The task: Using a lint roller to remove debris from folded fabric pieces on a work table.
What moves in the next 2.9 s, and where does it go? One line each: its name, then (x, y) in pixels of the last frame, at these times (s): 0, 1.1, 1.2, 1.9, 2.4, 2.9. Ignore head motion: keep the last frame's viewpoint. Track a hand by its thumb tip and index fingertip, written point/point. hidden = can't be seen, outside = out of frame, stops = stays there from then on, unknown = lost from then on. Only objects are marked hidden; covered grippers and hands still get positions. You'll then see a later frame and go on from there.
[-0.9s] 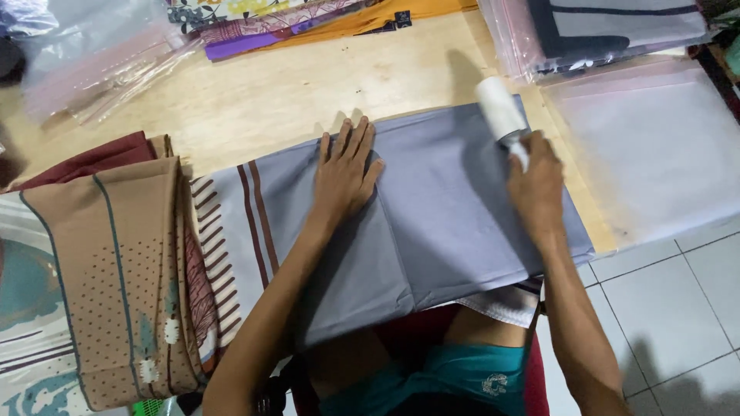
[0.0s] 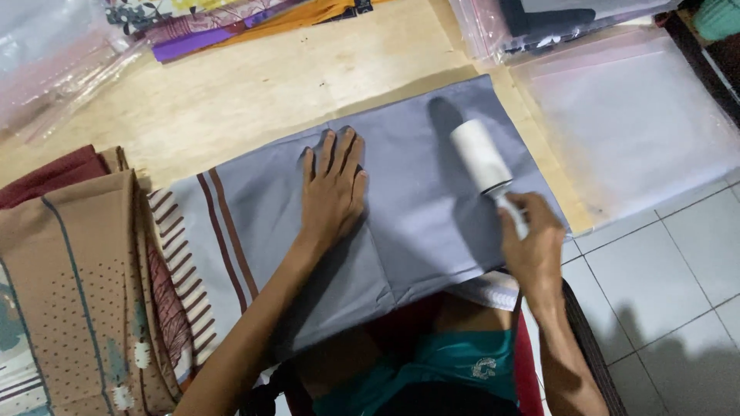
white lint roller: (487, 168) (600, 207) (614, 215) (519, 227) (545, 231) (461, 247)
left hand: (362, 175)/(360, 140) (366, 176)/(358, 139) (368, 177)/(359, 139) (372, 177)/(362, 138) (435, 267)/(429, 209) (413, 290)/(434, 249)
right hand: (502, 211)/(505, 200) (592, 259)/(606, 248) (591, 276)/(614, 268) (538, 279)/(543, 265) (545, 292)/(565, 277) (480, 299)/(488, 278)

